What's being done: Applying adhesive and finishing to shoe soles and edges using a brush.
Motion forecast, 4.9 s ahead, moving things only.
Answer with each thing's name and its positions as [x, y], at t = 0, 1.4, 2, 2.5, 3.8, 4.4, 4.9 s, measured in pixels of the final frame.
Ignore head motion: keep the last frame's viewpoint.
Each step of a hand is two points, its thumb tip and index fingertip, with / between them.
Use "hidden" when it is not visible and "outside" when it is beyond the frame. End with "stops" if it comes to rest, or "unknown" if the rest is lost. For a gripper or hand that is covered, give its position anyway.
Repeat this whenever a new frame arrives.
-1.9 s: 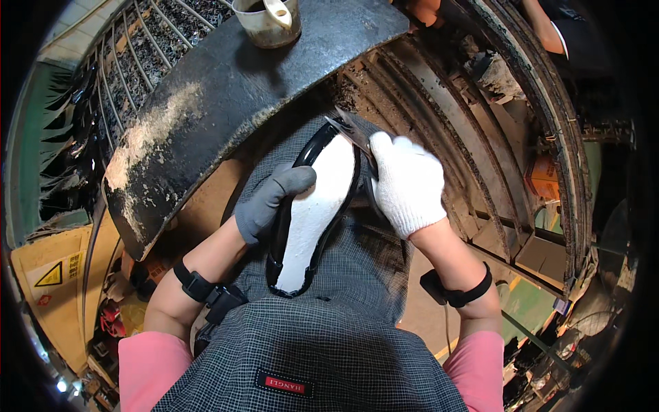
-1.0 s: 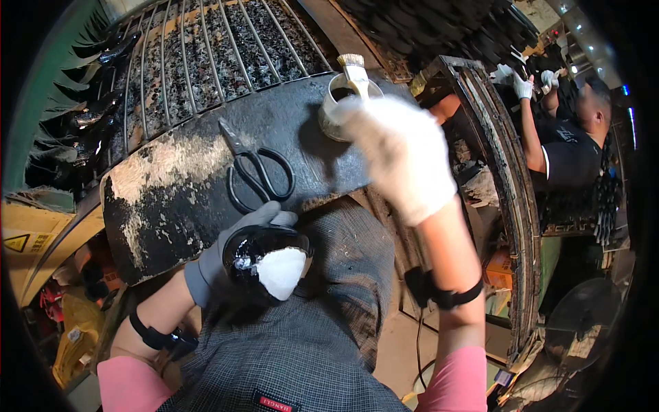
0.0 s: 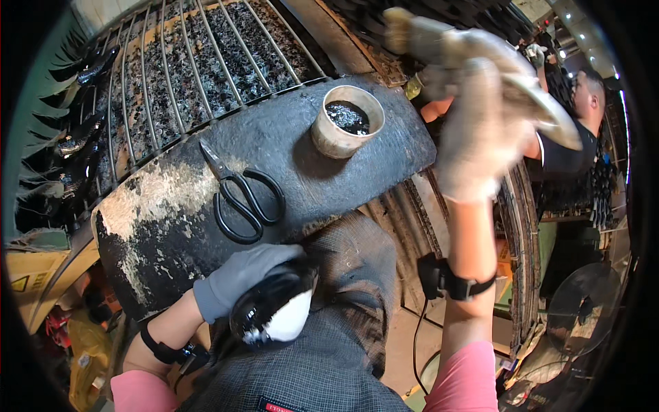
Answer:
wooden-handled brush: [476, 62] [412, 283] [464, 311] [461, 261] [448, 284] [447, 271] [479, 236]
black shoe with white sole: [274, 304] [358, 284] [379, 265] [366, 253] [380, 258] [376, 258] [384, 275]
left hand: [285, 282]/[298, 247] [357, 259]/[377, 244] [375, 242]/[394, 223] [344, 295]/[360, 238] [376, 221]/[390, 226] [389, 236]/[395, 227] [372, 279]/[378, 256]
right hand: [437, 64]/[436, 46] [418, 279]/[423, 281] [465, 322]/[477, 320] [483, 256]/[475, 255] [448, 303]/[450, 299] [449, 294]/[450, 286] [495, 242]/[486, 236]

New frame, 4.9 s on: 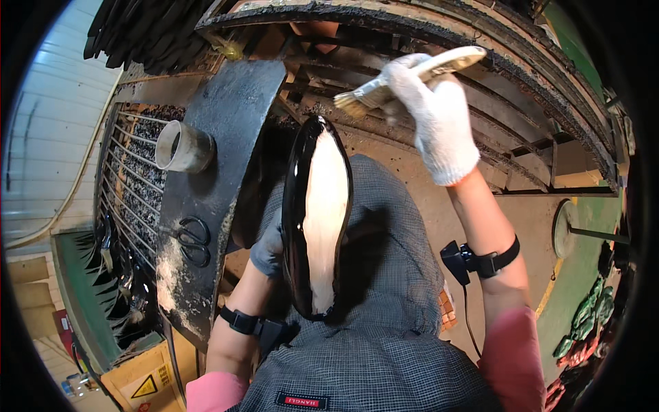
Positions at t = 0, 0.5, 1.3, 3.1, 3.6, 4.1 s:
black-handled scissors: [185, 239] [185, 239] [185, 239] [282, 275] [334, 311] [336, 242]
wooden-handled brush: [407, 78] [501, 11] outside [151, 183] stops
black shoe with white sole: [317, 216] [360, 136] [354, 71] stops
black shoe with white sole: hidden hidden [119, 292] [280, 263] stops
left hand: [277, 237]/[324, 195] [369, 134]/[353, 114] [189, 244]/[178, 222] [226, 259]/[257, 233] [236, 264]/[258, 239] [224, 249]/[243, 227]
right hand: [387, 72]/[382, 77] outside [407, 2]/outside [290, 270]/[286, 268] [342, 317]/[342, 311] [318, 230]/[319, 229]

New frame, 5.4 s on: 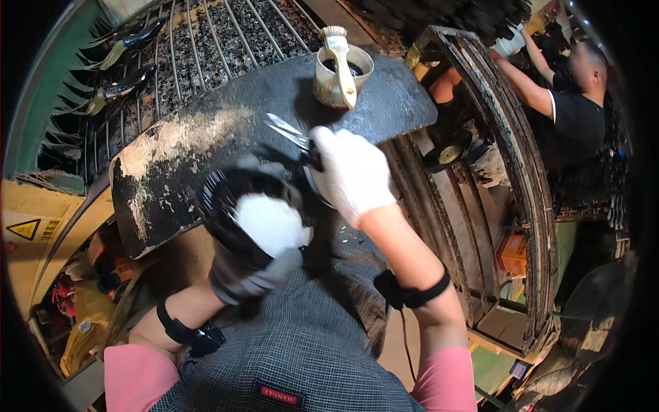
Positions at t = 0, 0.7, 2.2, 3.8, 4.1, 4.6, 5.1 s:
black-handled scissors: [307, 149] [269, 135] stops
wooden-handled brush: [341, 64] [342, 45] [423, 185] [466, 149] [470, 203] [465, 243] [472, 263]
black shoe with white sole: [255, 218] [261, 237] [349, 235] [362, 215] [383, 224] [374, 219] [387, 223]
left hand: [292, 258]/[273, 193] [279, 232]/[294, 196] [339, 214]/[351, 189] [320, 248]/[348, 193] [361, 218]/[377, 200] [347, 167]/[382, 189] [382, 195]/[414, 215]
right hand: [316, 167]/[322, 146] [350, 50]/[342, 40] [410, 177]/[407, 177] [465, 139]/[453, 143] [455, 196]/[457, 196] [442, 251]/[446, 245] [455, 273]/[452, 262]

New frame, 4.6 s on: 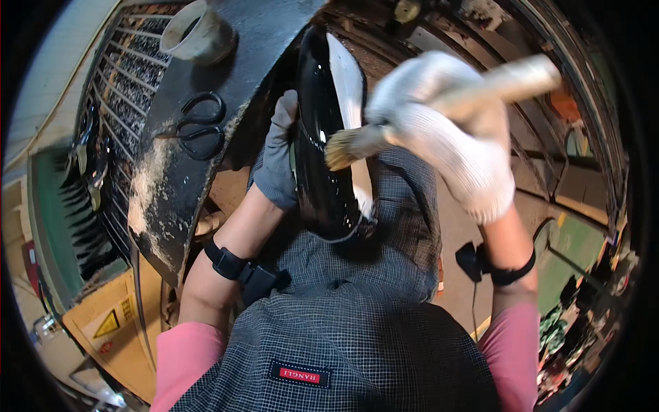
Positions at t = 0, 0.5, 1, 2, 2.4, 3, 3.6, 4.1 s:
black-handled scissors: [193, 128] [193, 128] [193, 128] [193, 128] [193, 128] [193, 128] [246, 117] [300, 208]
wooden-handled brush: [438, 113] [472, 142] [464, 130] [574, 25] hidden [189, 31] stops
black shoe with white sole: [335, 134] [341, 132] [351, 125] [447, 39] stops
black shoe with white sole: [98, 177] [98, 177] [98, 177] [98, 177] [98, 177] [105, 164] [77, 231] [231, 204]
left hand: [273, 99]/[331, 94] [332, 101]/[388, 101] [339, 94]/[379, 105] [456, 50]/[445, 28] [271, 118]/[283, 81] [124, 162]/[106, 143] [124, 238]/[106, 188] [225, 193]/[242, 161]
right hand: [394, 146]/[400, 132] [436, 176]/[429, 156] [434, 141]/[442, 125] unknown

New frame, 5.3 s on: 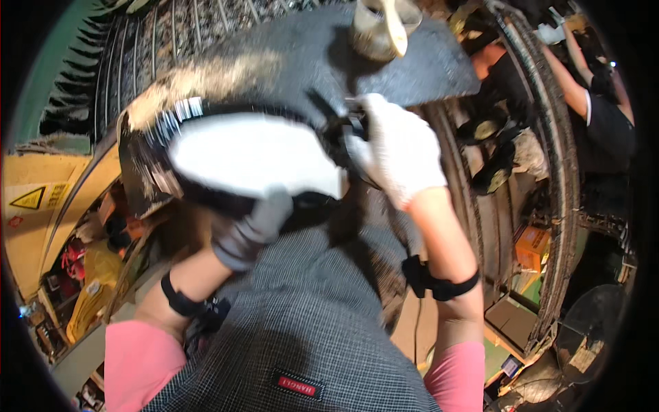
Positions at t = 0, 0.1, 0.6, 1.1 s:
black-handled scissors: [345, 126] [321, 103] [296, 80] [296, 80]
wooden-handled brush: [393, 23] [393, 23] [393, 15] outside
black shoe with white sole: [247, 160] [266, 171] [277, 166] [277, 181]
left hand: [266, 208]/[251, 164] [324, 224]/[281, 127] [311, 178]/[320, 129] [311, 177]/[325, 143]
right hand: [352, 131]/[367, 113] [340, 110]/[351, 99] [398, 11]/[386, 3] outside

